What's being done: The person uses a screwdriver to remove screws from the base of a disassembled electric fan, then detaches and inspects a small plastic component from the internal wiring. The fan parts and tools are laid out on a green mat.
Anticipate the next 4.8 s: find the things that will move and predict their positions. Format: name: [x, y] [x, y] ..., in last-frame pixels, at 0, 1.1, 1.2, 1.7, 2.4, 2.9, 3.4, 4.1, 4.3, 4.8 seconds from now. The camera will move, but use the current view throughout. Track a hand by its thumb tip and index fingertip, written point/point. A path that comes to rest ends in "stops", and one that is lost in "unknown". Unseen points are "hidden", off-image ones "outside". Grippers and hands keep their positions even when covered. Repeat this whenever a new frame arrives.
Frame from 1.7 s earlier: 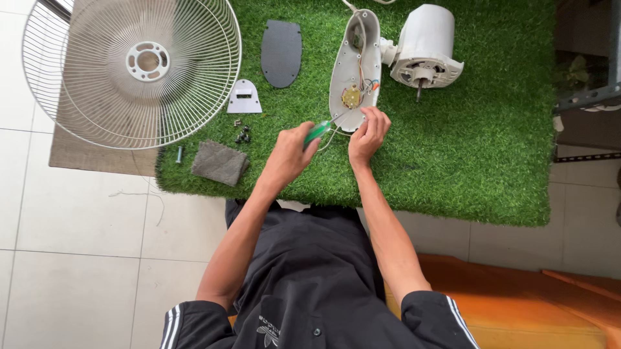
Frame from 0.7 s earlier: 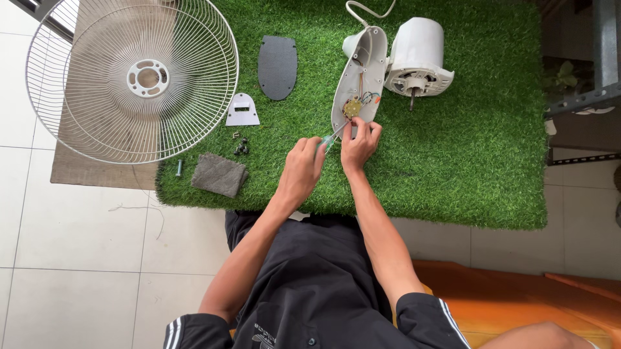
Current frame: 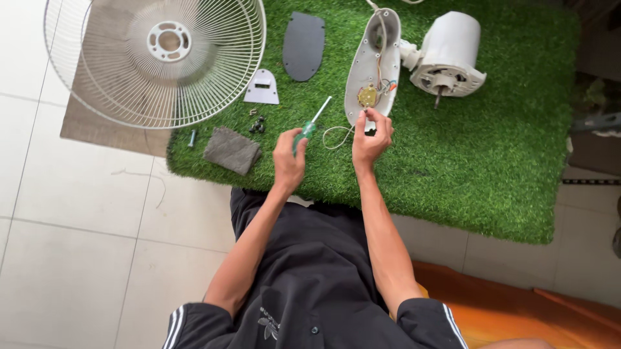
green-handled screwdriver: [310, 129] [308, 139] [308, 139] [310, 131] [375, 133] [383, 137] [389, 144] [398, 134] [399, 131] [397, 113]
white fan base housing with attached motor: [374, 72] [363, 72] [363, 72] [363, 72] [363, 72] [371, 80] [382, 80] [388, 83] stops
small metal screw: [365, 110] hidden hidden hidden [276, 118] stops
left hand: [304, 137]/[299, 129] [310, 146]/[302, 136] [309, 146]/[301, 136] [302, 144]/[300, 137] [338, 112]/[329, 95] [345, 108]/[343, 90] [359, 125]/[350, 87] [362, 129]/[356, 89] [361, 129]/[357, 90] [359, 130]/[361, 92]
right hand: [362, 115]/[368, 111] [284, 117]/[282, 110] [286, 118]/[284, 110] [316, 115]/[320, 111] [369, 131]/[374, 115] [377, 143]/[382, 127] [387, 150]/[390, 138] [398, 143]/[399, 127] [401, 138]/[397, 127] [405, 124]/[404, 122]

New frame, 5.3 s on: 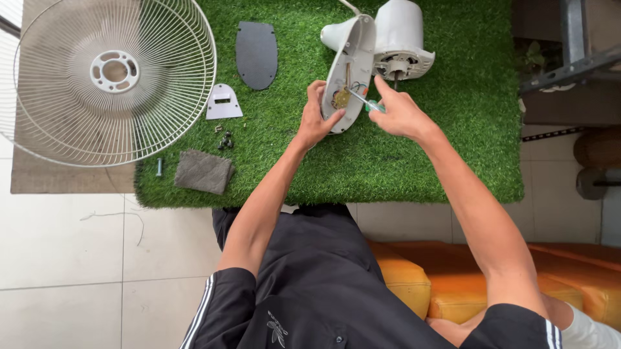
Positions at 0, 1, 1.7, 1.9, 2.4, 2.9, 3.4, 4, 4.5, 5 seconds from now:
green-handled screwdriver: [371, 105] [377, 94] [374, 98] [374, 97] [366, 91] [374, 96] [364, 97] [366, 94] [365, 96] [366, 100]
right hand: [376, 115]/[378, 76] [383, 94]/[386, 102] [381, 105]/[377, 91] [381, 106]/[379, 92] [367, 98]/[365, 92] [375, 101]/[379, 93] [367, 93]/[381, 94] [355, 104]/[374, 89] [365, 105]/[372, 94] [368, 101]/[380, 109]

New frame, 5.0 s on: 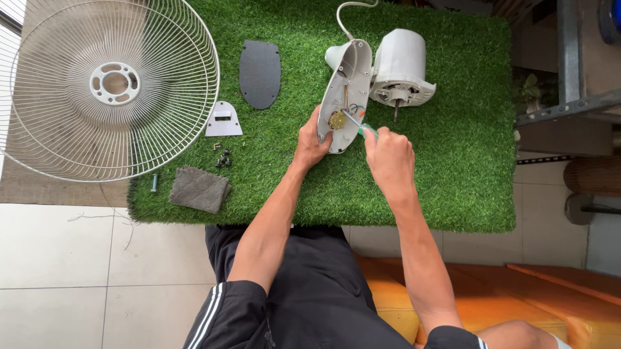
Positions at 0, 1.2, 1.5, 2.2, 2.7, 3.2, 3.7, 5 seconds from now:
green-handled screwdriver: [363, 129] [370, 126] [373, 129] [372, 132] [373, 135] [373, 131] [373, 132] [390, 131]
left hand: [330, 133]/[325, 102] [336, 134]/[324, 97] [335, 134]/[324, 98] [334, 135]/[323, 101] [335, 135]/[323, 101] [333, 117]/[327, 95] [340, 109]/[340, 111] [345, 103]/[345, 104]
right hand: [366, 130]/[377, 138] [366, 137]/[376, 124] [377, 133]/[386, 139] [375, 139]/[384, 140] [367, 145]/[388, 131] [373, 143]/[385, 129] [376, 146]/[390, 129] [395, 139]/[403, 129]

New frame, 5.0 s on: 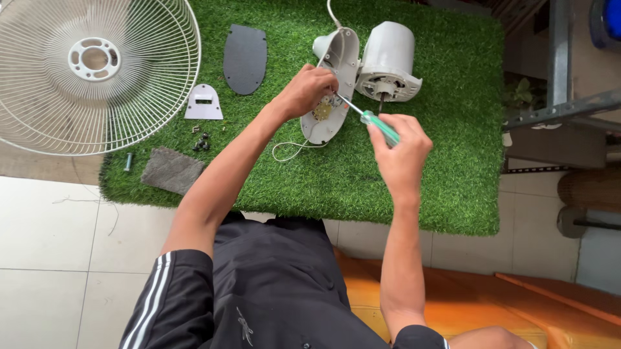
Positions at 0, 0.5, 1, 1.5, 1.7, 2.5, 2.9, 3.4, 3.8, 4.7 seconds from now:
green-handled screwdriver: [368, 117] [360, 119] [332, 130] [332, 137] [366, 136] [365, 142] [366, 142] [367, 143] [373, 144] [338, 145]
small metal screw: [335, 92] hidden hidden hidden [226, 129] stops
left hand: [332, 92]/[331, 94] [257, 95]/[255, 91] [226, 115]/[226, 114] [237, 122]/[239, 116] [283, 127]/[283, 113] [319, 104]/[325, 96] [321, 130]/[326, 102] [310, 119]/[319, 101] [316, 123]/[312, 86] [317, 123]/[307, 97]
right hand: [372, 126]/[381, 116] [372, 127]/[374, 119] [348, 140]/[335, 133] [341, 151]/[334, 141] [357, 152]/[365, 139] [363, 155]/[374, 146] [365, 156]/[375, 146] [366, 155]/[375, 147] [373, 156]/[378, 147] [337, 155]/[344, 145]

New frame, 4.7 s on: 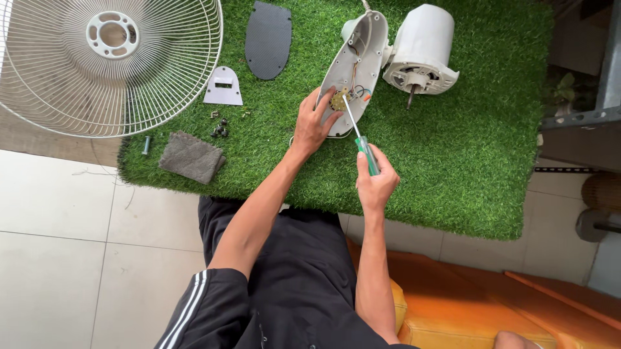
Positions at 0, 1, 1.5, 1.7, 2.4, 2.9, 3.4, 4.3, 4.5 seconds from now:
green-handled screwdriver: [362, 142] [363, 143] [363, 127] [365, 120] [369, 120] [368, 114] [368, 117] [366, 118] [359, 122]
left hand: [341, 115]/[332, 88] [340, 113]/[333, 89] [337, 104]/[333, 89] [339, 104]/[334, 88] [344, 103]/[332, 72] stops
right hand: [361, 153]/[368, 143] [362, 153]/[371, 144] [365, 136]/[365, 132] [367, 128]/[373, 125] [369, 130]/[378, 129] [362, 129]/[375, 116] [363, 124]/[379, 131] [364, 129]/[372, 126] [357, 131]/[364, 120]

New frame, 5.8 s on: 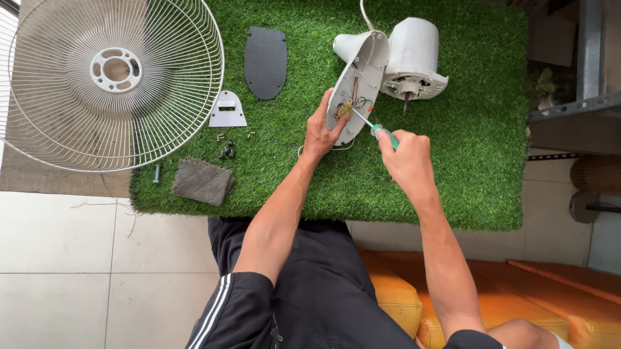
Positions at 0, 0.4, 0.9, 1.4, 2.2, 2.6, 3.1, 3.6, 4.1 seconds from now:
right hand: [382, 136]/[388, 149] [373, 140]/[374, 123] [374, 141]/[374, 124] [369, 131]/[379, 131] [372, 131]/[384, 135] [371, 140]/[373, 123] [371, 141]/[379, 127] [369, 139]/[378, 142] [358, 141]/[374, 143]

